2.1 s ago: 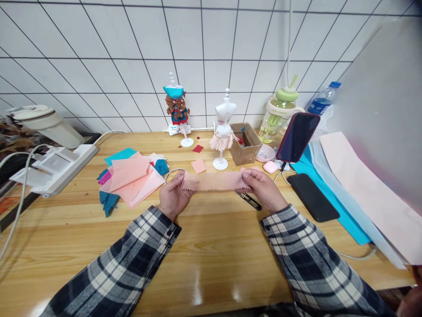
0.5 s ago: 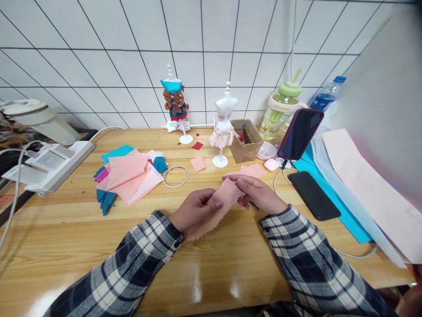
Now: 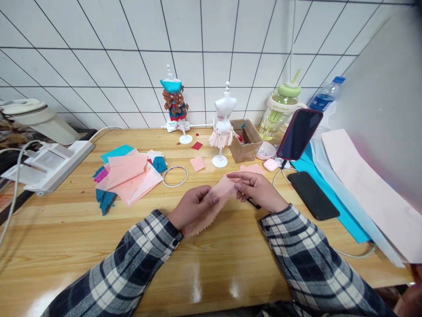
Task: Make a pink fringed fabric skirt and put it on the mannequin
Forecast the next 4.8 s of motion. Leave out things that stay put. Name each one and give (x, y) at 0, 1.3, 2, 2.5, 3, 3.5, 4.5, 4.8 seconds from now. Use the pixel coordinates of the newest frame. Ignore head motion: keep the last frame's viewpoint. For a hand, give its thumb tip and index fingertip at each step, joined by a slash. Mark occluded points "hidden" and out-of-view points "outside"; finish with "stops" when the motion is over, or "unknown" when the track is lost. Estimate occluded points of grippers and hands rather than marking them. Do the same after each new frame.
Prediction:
long pink fringed fabric strip: (212, 204) (208, 198) (205, 197) (207, 199) (206, 197) (207, 196) (209, 199) (209, 200)
black thread snips: (254, 203) (236, 190) (222, 207) (220, 210) (222, 208) (226, 208) (225, 211) (225, 211)
left hand: (221, 199)/(215, 204) (213, 206)/(211, 183) (215, 210)/(211, 185) (216, 211)/(212, 186) (216, 209)/(211, 184) (217, 209)/(211, 185) (218, 213)/(214, 187) (217, 214)/(214, 187)
right hand: (234, 186)/(227, 177) (239, 194)/(236, 192) (226, 201)/(226, 215) (222, 206)/(230, 217) (221, 206)/(228, 215) (224, 202)/(229, 216) (223, 205)/(230, 218) (222, 206)/(229, 218)

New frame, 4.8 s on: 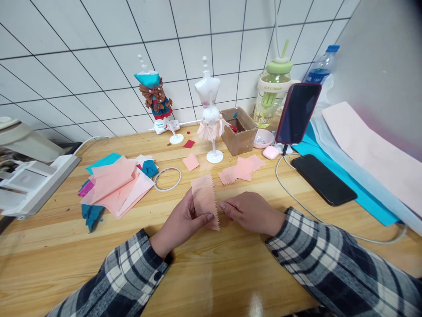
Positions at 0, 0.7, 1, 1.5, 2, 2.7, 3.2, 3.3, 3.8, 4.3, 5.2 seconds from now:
long pink fringed fabric strip: (205, 200) (207, 198) (205, 200) (205, 199) (206, 199) (205, 198) (198, 196) (198, 196) (198, 199) (225, 203) (239, 169)
black thread snips: (222, 210) (222, 211) (222, 210) (221, 210) (222, 209) (231, 201) (230, 196) (239, 188) (229, 202) stops
left hand: (215, 215)/(210, 185) (216, 215)/(210, 184) (216, 214)/(210, 184) (216, 214)/(209, 184) (215, 213)/(209, 183) (215, 212)/(209, 183) (211, 208)/(200, 175) (211, 210)/(200, 175) (211, 214)/(203, 178) (218, 225)/(218, 194) (197, 169)/(194, 171)
right hand: (221, 205)/(231, 218) (220, 206)/(231, 217) (221, 203)/(231, 217) (221, 205)/(232, 218) (221, 206)/(233, 217) (223, 206)/(226, 211) (222, 203)/(219, 208) (227, 190)/(221, 195) (230, 206)/(226, 199) (234, 182)/(232, 182) (240, 195)/(230, 195)

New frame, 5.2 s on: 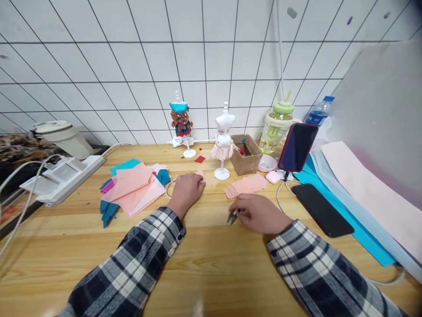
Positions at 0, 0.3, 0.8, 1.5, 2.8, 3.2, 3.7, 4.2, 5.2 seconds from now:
small pink fabric piece: (200, 175) (205, 177) (217, 217) (226, 215) (222, 215) (222, 209) (223, 210) (222, 208) (223, 206)
black thread snips: (233, 216) (233, 223) (247, 190) (256, 197) stops
left hand: (206, 183)/(203, 184) (200, 180)/(200, 181) (212, 198)/(210, 200) (225, 211)/(225, 207) (214, 205)/(219, 200) (223, 209)/(223, 208) (223, 208)/(221, 208) (215, 198)/(220, 200) (222, 205)/(220, 209)
right hand: (243, 212)/(233, 210) (238, 224)/(234, 223) (246, 190)/(246, 188) (229, 205)/(229, 206) (231, 212)/(230, 210) (233, 205)/(228, 196) (226, 211)/(226, 205) (235, 213)/(227, 211) (226, 209)/(234, 213)

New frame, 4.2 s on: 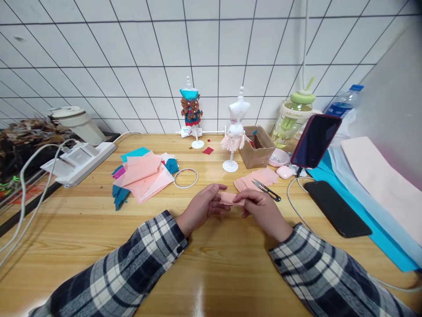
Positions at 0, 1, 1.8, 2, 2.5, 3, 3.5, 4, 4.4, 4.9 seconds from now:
small pink fabric piece: (230, 199) (231, 197) (233, 199) (232, 206) (228, 196) (228, 198) (228, 215) (230, 213) (214, 199) (217, 198)
black thread snips: (267, 190) (267, 190) (267, 190) (267, 190) (267, 190) (267, 190) (267, 190) (267, 190) (263, 186) (266, 181)
left hand: (223, 188)/(228, 191) (230, 196)/(227, 200) (235, 204)/(232, 205) (237, 211)/(235, 211) (235, 200)/(232, 199) (236, 207)/(233, 195) (234, 218)/(235, 207) (233, 216)/(231, 216) (226, 201)/(224, 205) (223, 200)/(220, 208)
right hand: (243, 205)/(235, 203) (234, 200)/(241, 205) (236, 200)/(235, 203) (237, 203)/(237, 205) (234, 204)/(234, 208) (238, 206)/(236, 209) (239, 212)/(240, 218) (238, 213)/(239, 218) (256, 188)/(258, 188) (266, 184)/(272, 186)

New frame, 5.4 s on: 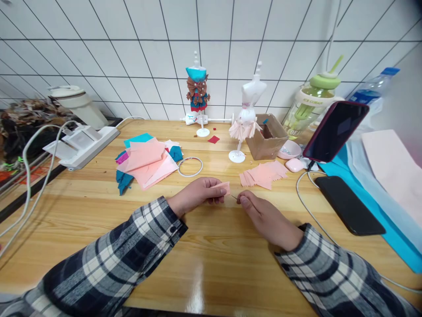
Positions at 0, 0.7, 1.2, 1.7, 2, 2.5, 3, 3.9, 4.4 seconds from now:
small pink fabric piece: (222, 188) (224, 187) (225, 188) (224, 188) (225, 196) (227, 204) (228, 206) (229, 201) (227, 192)
black thread snips: (236, 198) (235, 198) (237, 198) (237, 199) (238, 206) (236, 212) (235, 215) (235, 211) (236, 201)
left hand: (230, 190)/(223, 197) (234, 189)/(228, 197) (236, 192)/(230, 198) (234, 190)/(229, 196) (233, 203)/(228, 206) (234, 212)/(231, 215) (234, 215)/(230, 217) (233, 209)/(229, 212) (236, 198)/(230, 202)
right hand: (240, 200)/(240, 205) (239, 203)/(238, 205) (240, 201)/(238, 204) (240, 202)/(242, 207) (241, 202)/(246, 213) (235, 208)/(243, 221) (234, 211)/(243, 223) (235, 210)/(240, 219) (239, 201)/(240, 209)

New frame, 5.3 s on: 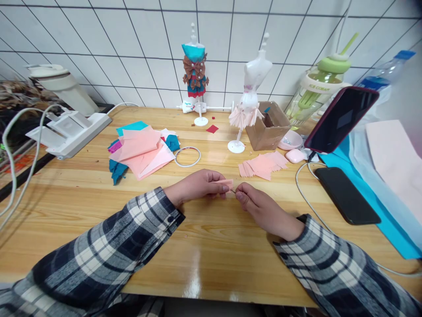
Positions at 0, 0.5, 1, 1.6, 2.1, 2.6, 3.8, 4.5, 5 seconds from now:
small pink fabric piece: (225, 183) (225, 187) (237, 170) (223, 167) (226, 172) (228, 173) (230, 170) stops
black thread snips: (235, 192) (247, 180) (262, 179) (240, 189) (234, 192) (235, 192) (238, 204) (238, 205) (239, 208)
left hand: (234, 187)/(228, 193) (234, 194)/(228, 198) (236, 178)/(237, 175) (227, 171)/(225, 174) (231, 178)/(228, 181) (232, 177)/(230, 181) (234, 176)/(232, 184) (236, 176)/(234, 185) (231, 174)/(230, 181)
right hand: (236, 193)/(239, 201) (239, 189)/(243, 197) (243, 180)/(246, 183) (241, 184)/(235, 194) (238, 190)/(232, 202) (234, 192)/(234, 203) (232, 188)/(229, 193) (233, 188)/(230, 194) (232, 189)/(231, 198)

